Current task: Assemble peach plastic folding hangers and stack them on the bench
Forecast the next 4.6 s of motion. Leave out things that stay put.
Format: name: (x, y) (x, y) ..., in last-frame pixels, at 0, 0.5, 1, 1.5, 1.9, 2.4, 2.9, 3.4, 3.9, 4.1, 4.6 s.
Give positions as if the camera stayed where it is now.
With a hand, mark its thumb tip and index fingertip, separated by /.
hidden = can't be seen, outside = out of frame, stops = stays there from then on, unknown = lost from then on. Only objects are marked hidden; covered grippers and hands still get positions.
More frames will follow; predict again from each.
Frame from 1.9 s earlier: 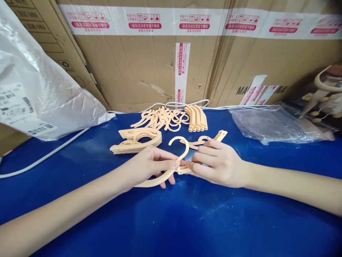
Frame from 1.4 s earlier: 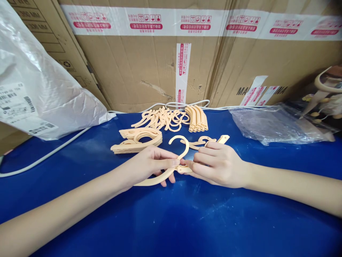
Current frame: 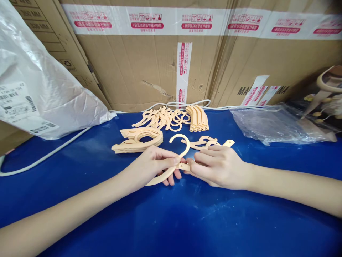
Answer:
peach plastic hanger hook: (184, 138) (185, 140) (179, 133) (180, 134) (185, 141) (181, 136) (181, 135) (181, 134) (177, 133) (173, 133) (174, 134)
peach plastic hanger arm: (208, 159) (207, 158) (208, 154) (207, 151) (208, 155) (207, 152) (207, 153) (207, 153) (207, 152) stops
left hand: (184, 161)/(186, 169) (186, 162)/(185, 174) (184, 156)/(185, 157) (183, 156)/(184, 153) (187, 162)/(185, 163) (184, 158)/(184, 157) stops
right hand: (191, 166)/(193, 167) (187, 172)/(197, 164) (188, 165)/(195, 160) (191, 159)/(193, 160) (192, 165)/(193, 165) (190, 165)/(192, 164) (190, 164)/(192, 163) (190, 163)/(192, 162) (189, 163)/(194, 161) (190, 162)/(194, 161) (189, 160)/(197, 159)

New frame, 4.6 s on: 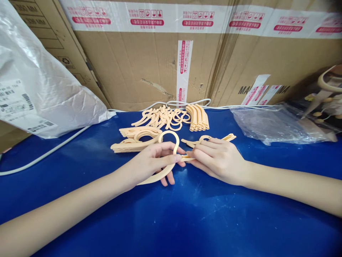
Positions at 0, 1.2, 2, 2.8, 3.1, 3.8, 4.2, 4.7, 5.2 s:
left hand: (186, 157)/(186, 156) (183, 158)/(182, 160) (185, 159)/(184, 160) (186, 160)/(186, 162) (189, 165)/(186, 163) (186, 162)/(184, 165) (185, 156)/(185, 164) (186, 157)/(183, 167) (188, 162)/(185, 166)
right hand: (190, 159)/(197, 159) (190, 160)/(193, 158) (191, 160)/(196, 161) (191, 161)/(196, 162) (192, 162)/(198, 165) (190, 167)/(195, 165) (190, 163)/(199, 165) (191, 163)/(195, 163) (192, 160)/(196, 160)

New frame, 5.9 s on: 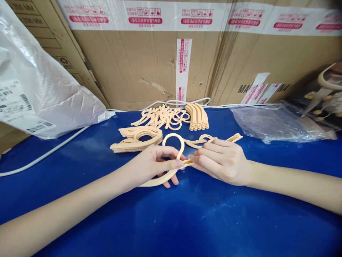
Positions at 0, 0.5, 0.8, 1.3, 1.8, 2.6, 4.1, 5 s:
left hand: (188, 163)/(186, 165) (184, 156)/(188, 153) (184, 159)/(188, 154) (188, 163)/(188, 164) (189, 165)/(184, 169) (188, 161)/(186, 166) (185, 158)/(190, 155) (184, 157)/(190, 155)
right hand: (193, 159)/(197, 161) (190, 161)/(199, 160) (191, 160)/(198, 161) (192, 163)/(199, 166) (194, 164)/(200, 168) (191, 162)/(199, 165) (191, 160)/(200, 160) (190, 159)/(201, 160)

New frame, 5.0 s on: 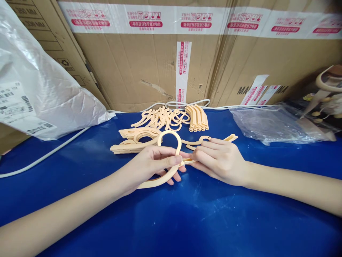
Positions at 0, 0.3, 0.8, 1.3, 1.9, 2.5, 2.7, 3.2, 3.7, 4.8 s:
peach plastic hanger hook: (175, 134) (175, 133) (175, 134) (177, 136) (181, 140) (180, 141) (181, 141) (161, 132) (185, 145) (173, 137)
peach plastic hanger arm: (153, 183) (153, 182) (154, 183) (155, 184) (155, 187) (155, 187) (156, 187) (132, 216) (144, 195) (156, 190)
peach plastic hanger arm: (210, 151) (211, 150) (210, 150) (211, 151) (211, 156) (212, 154) (209, 154) (213, 159) (214, 158) (209, 160)
left hand: (184, 159)/(190, 157) (185, 157)/(190, 155) (186, 158)/(189, 160) (188, 162)/(190, 162) (190, 170)/(186, 173) (188, 170)/(186, 169) (187, 165)/(182, 170) (177, 152)/(184, 167) (196, 170)/(172, 208) (188, 158)/(188, 156)
right hand: (190, 160)/(201, 161) (190, 161)/(200, 161) (191, 161)/(201, 161) (191, 162)/(200, 163) (192, 167)/(199, 170) (192, 165)/(198, 165) (191, 169)/(198, 165) (196, 175)/(201, 165) (193, 172)/(202, 166) (190, 170)/(193, 169)

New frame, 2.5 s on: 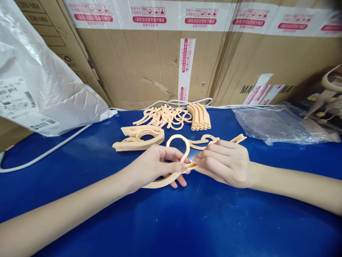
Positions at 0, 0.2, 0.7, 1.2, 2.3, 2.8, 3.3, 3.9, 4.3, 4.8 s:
peach plastic hanger hook: (183, 138) (184, 138) (164, 129) (189, 143) (177, 134) (185, 136) (192, 144) (191, 139) (191, 138) (190, 136)
peach plastic hanger arm: (158, 184) (159, 184) (135, 212) (147, 192) (159, 187) (158, 189) (159, 192) (160, 189) (162, 188) (162, 186)
peach plastic hanger arm: (215, 153) (212, 153) (217, 157) (218, 156) (212, 158) (212, 157) (215, 159) (214, 160) stops
left hand: (191, 168)/(189, 167) (190, 163)/(185, 168) (180, 150)/(187, 165) (200, 168)/(175, 206) (192, 156)/(191, 154) (193, 158)/(195, 158) (198, 165)/(200, 170) (198, 170)/(192, 172) (194, 166)/(192, 169) (194, 164)/(190, 169)
right hand: (196, 163)/(201, 163) (195, 167)/(201, 163) (200, 173)/(204, 164) (196, 170)/(206, 165) (193, 168)/(196, 167) (193, 170)/(196, 168) (193, 175)/(198, 172) (192, 180)/(199, 174) (191, 177)/(194, 168) (189, 177)/(198, 170)

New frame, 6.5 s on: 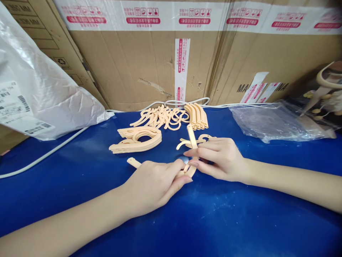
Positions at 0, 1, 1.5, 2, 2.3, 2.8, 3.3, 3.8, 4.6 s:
peach plastic hanger hook: hidden (186, 135) (186, 136) (192, 136) (191, 136) (187, 143) (187, 141) (189, 137) (186, 144)
peach plastic hanger arm: (154, 174) (192, 171) (193, 170) (194, 177) (193, 171) (192, 172) (192, 180) (191, 170) (192, 172)
peach plastic hanger arm: (194, 150) (196, 128) (195, 128) (198, 129) (197, 129) (191, 137) (191, 134) (194, 132) (191, 139)
small peach plastic clip: (200, 141) (200, 141) (200, 141) (200, 141) (200, 141) (189, 142) (178, 143) (168, 144) (166, 149)
small peach plastic clip: (197, 148) (197, 148) (197, 148) (197, 148) (197, 148) (198, 152) (198, 156) (177, 145) (174, 148)
left hand: (188, 178)/(180, 180) (187, 184)/(190, 171) (184, 177)/(186, 174) (188, 189)/(191, 180) (187, 181)/(191, 171) (188, 179)/(194, 169) (194, 196)/(199, 159) (184, 176)/(174, 164) (186, 178)/(173, 173)
right hand: (191, 163)/(187, 157) (203, 137)/(193, 139) (206, 142)/(191, 143) (209, 142)/(196, 146) (206, 140)/(196, 146) (195, 146)/(191, 152) (200, 144)/(190, 150) (201, 139)/(192, 146) (196, 142)/(191, 146)

